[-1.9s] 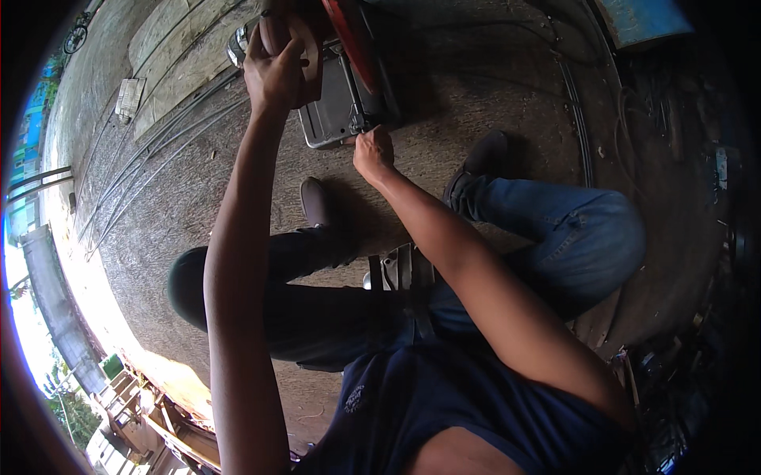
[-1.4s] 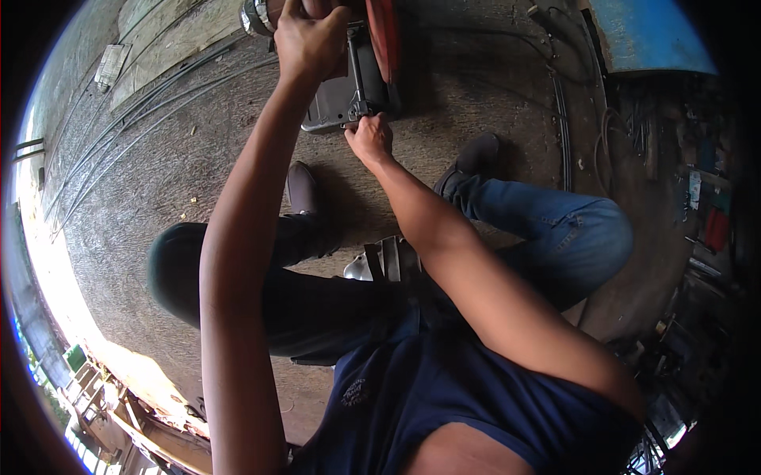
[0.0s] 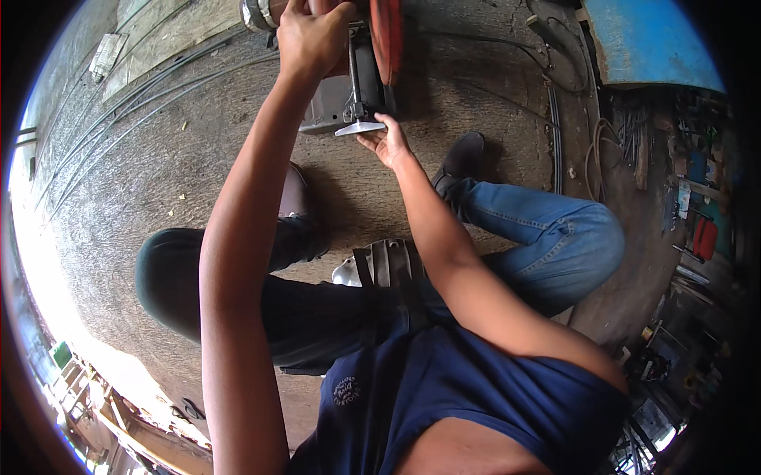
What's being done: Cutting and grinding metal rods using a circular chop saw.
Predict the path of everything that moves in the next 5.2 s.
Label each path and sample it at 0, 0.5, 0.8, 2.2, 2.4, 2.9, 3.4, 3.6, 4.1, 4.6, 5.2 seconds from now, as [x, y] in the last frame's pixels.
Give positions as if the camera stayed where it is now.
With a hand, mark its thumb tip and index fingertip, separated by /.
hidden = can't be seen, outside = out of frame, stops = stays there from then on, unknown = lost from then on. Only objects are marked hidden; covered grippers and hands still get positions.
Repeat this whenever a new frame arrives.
red circular chop saw: [350, 24] [360, 9] [360, 12] [348, 4] outside [351, 7] [358, 5] [353, 2] outside outside outside
left hand: [344, 5]/outside [348, 8]/outside [344, 11]/outside [335, 7]/[323, 7] [337, 4]/[327, 10] [327, 8]/[313, 14] [329, 7]/[317, 17] [328, 5]/[317, 17] outside/[321, 14] outside outside
right hand: [374, 114]/[362, 122] [387, 92]/[401, 103] [375, 95]/[390, 100] [367, 115]/[383, 99] [354, 130]/[370, 114] [338, 130]/[347, 125] [348, 131]/[354, 126] [387, 106]/[390, 110] outside outside outside

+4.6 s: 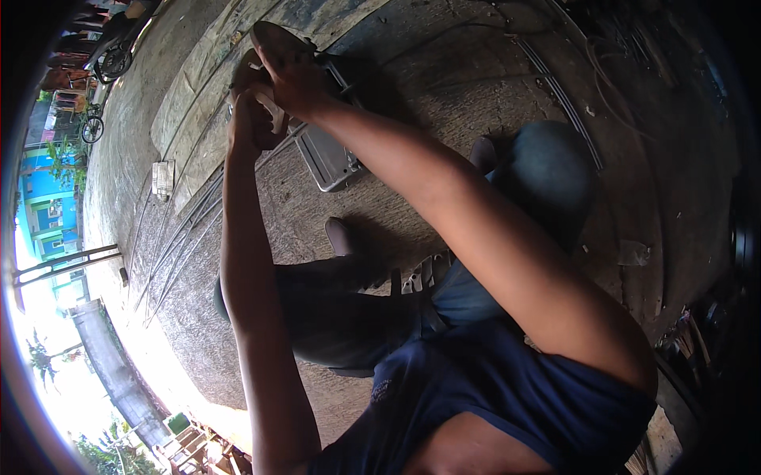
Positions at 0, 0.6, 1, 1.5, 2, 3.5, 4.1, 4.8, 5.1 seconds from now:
red circular chop saw: [269, 78] [250, 70] [243, 74] [249, 71] [258, 70] [270, 83] [270, 87] stops
left hand: [245, 92]/[258, 97] [235, 96]/[234, 88] [237, 96]/[236, 83] [246, 92]/[238, 75] [242, 106]/[236, 106] [248, 96]/[250, 111] [256, 102]/[259, 113] [262, 106]/[268, 114] [266, 109]/[272, 117]
right hand: [253, 86]/[260, 45] [227, 74]/[238, 29] [224, 73]/[235, 33] [229, 72]/[243, 31] [229, 75]/[239, 33] [259, 82]/[257, 46] [264, 86]/[264, 51] [277, 86]/[269, 56] [283, 89]/[271, 59]

